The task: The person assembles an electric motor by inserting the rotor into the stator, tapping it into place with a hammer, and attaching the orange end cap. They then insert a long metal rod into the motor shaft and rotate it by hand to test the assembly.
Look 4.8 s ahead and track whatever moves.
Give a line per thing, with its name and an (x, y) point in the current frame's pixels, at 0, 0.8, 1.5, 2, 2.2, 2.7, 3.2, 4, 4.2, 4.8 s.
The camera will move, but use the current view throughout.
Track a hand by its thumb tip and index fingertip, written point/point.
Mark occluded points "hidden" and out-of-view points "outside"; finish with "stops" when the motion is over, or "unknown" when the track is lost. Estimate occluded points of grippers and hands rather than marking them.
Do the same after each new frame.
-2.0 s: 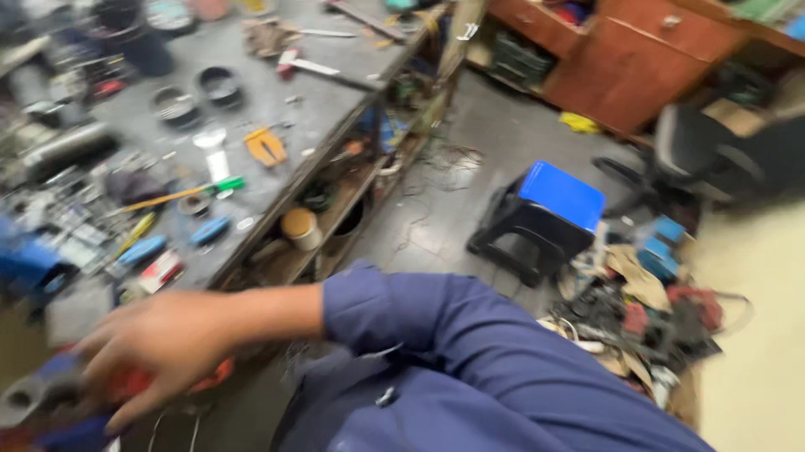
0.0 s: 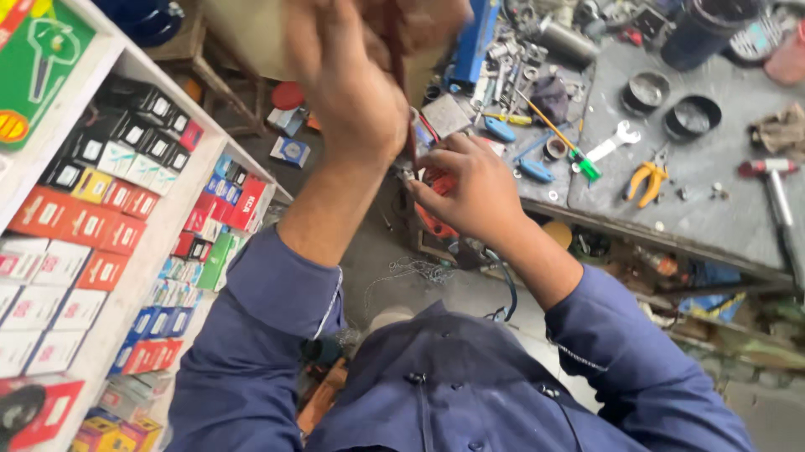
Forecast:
dark red T-handle socket wrench: (396, 56) (392, 54) (407, 14) outside outside outside (420, 37) (422, 26) outside outside
left hand: outside outside outside outside outside outside (454, 16)/outside (435, 23)/(434, 7) outside (367, 18)/(376, 73)
right hand: (413, 191)/(425, 170) (413, 186)/(427, 165) (413, 180)/(424, 150) (417, 180)/(421, 164) (417, 181)/(429, 160) (412, 181)/(423, 160) (414, 179)/(423, 161) (411, 181)/(423, 151) (412, 181)/(444, 112) (418, 188)/(420, 164)

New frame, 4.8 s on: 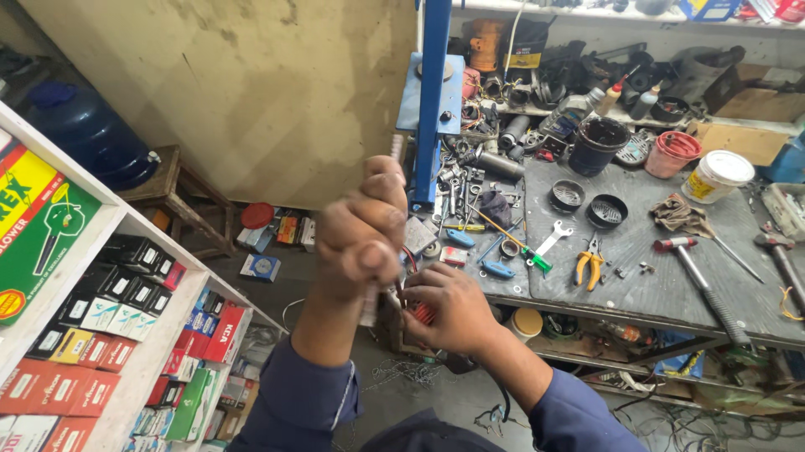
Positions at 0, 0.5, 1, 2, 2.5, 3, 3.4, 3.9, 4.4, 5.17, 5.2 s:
dark red T-handle socket wrench: (385, 232) (398, 216) (406, 203) (409, 218) (408, 222) (388, 225) (374, 215) (348, 224) (306, 265) (349, 325) (347, 325)
left hand: (385, 256)/(383, 268) (344, 208)/(434, 221) (441, 211)/(420, 147) (427, 239)/(421, 234) (426, 211)/(424, 182) (410, 188)/(415, 173) (386, 148)/(391, 142) (352, 184)/(368, 169) (296, 214)/(323, 194) (368, 294)/(392, 268) (369, 294)/(392, 267)
right hand: (408, 319)/(406, 297) (400, 329)/(409, 262) (397, 316)/(400, 269) (408, 320)/(408, 290) (410, 326)/(413, 276) (424, 311)/(417, 296) (424, 305)/(409, 287) (434, 304)/(411, 268) (434, 302)/(413, 268) (431, 301)/(413, 283) (431, 301)/(413, 283)

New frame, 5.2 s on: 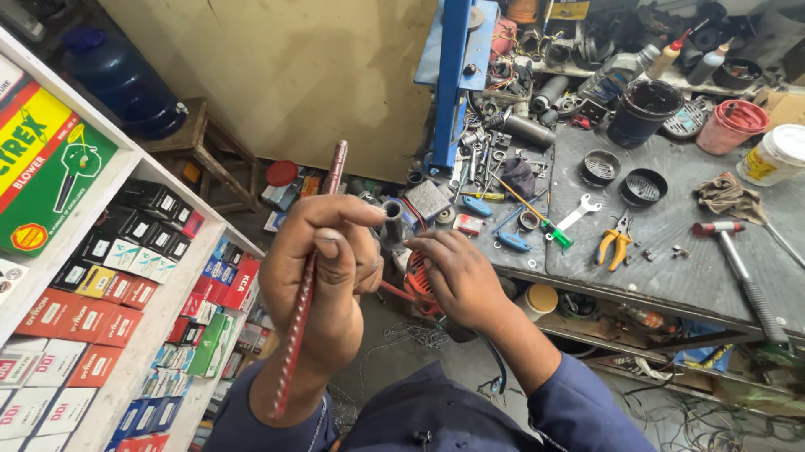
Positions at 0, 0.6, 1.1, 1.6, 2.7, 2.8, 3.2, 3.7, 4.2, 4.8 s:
dark red T-handle socket wrench: (309, 276) (387, 252) (443, 279) (435, 283) (454, 288) (434, 268) (396, 286) (442, 294) (458, 285) (468, 292)
left hand: (331, 243)/(370, 218) (399, 272)/(382, 225) (450, 300)/(448, 279) (516, 248)/(510, 233) (515, 244)/(507, 226) (451, 307)/(447, 288) (436, 239)/(431, 210) (478, 347)/(482, 328) (453, 317)/(452, 304) (460, 306)/(452, 293)
right hand: (429, 264)/(412, 244) (426, 269)/(419, 249) (417, 281)/(415, 251) (440, 245)/(431, 231) (431, 284)/(424, 255) (428, 284)/(421, 257) (424, 277)/(417, 251) (426, 270)/(414, 244) (427, 275)/(415, 246) (429, 274)/(419, 251)

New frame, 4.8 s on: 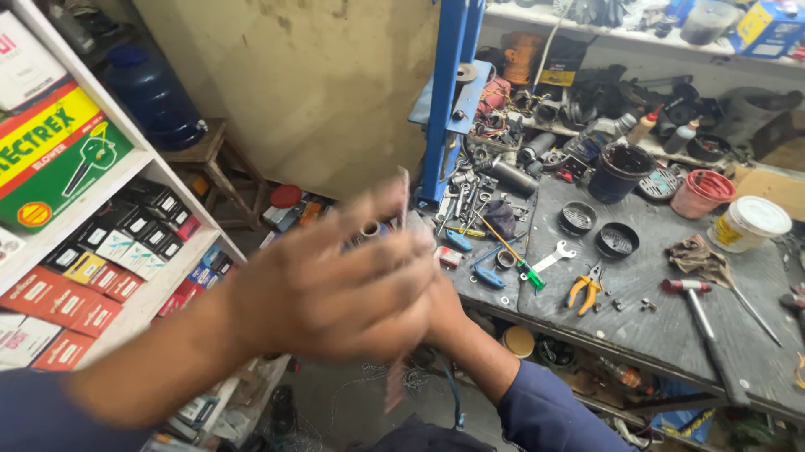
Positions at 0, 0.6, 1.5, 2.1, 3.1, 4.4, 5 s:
dark red T-handle socket wrench: (400, 289) (378, 295) (313, 256) (412, 273) (404, 267) (361, 262) (385, 224)
left hand: (392, 301)/(386, 287) (371, 312)/(369, 304) (305, 218)/(344, 246) (392, 314)/(394, 308) (401, 299)/(410, 277) (330, 183)/(359, 210) (436, 249)/(432, 218)
right hand: (392, 291)/(386, 268) (386, 276)/(378, 257) (394, 284)/(401, 254) (374, 282)/(340, 193) (327, 291)/(385, 249) (369, 314)/(375, 283) (376, 320)/(382, 282)

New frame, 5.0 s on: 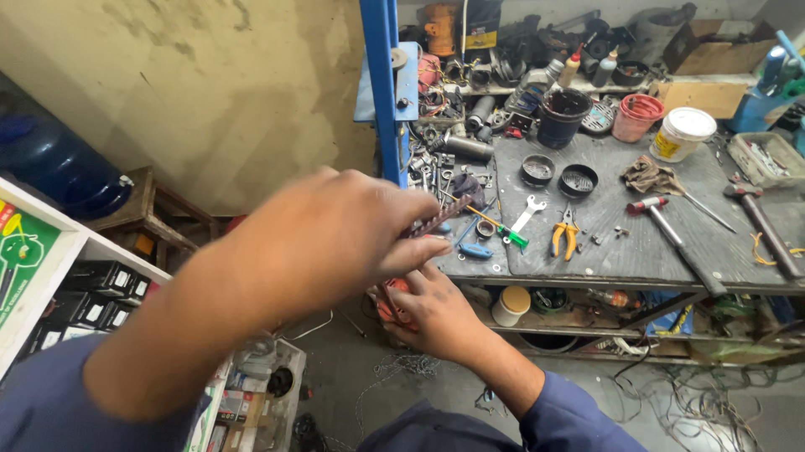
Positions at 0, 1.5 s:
left hand: (457, 248)/(440, 218) (386, 326)/(372, 326)

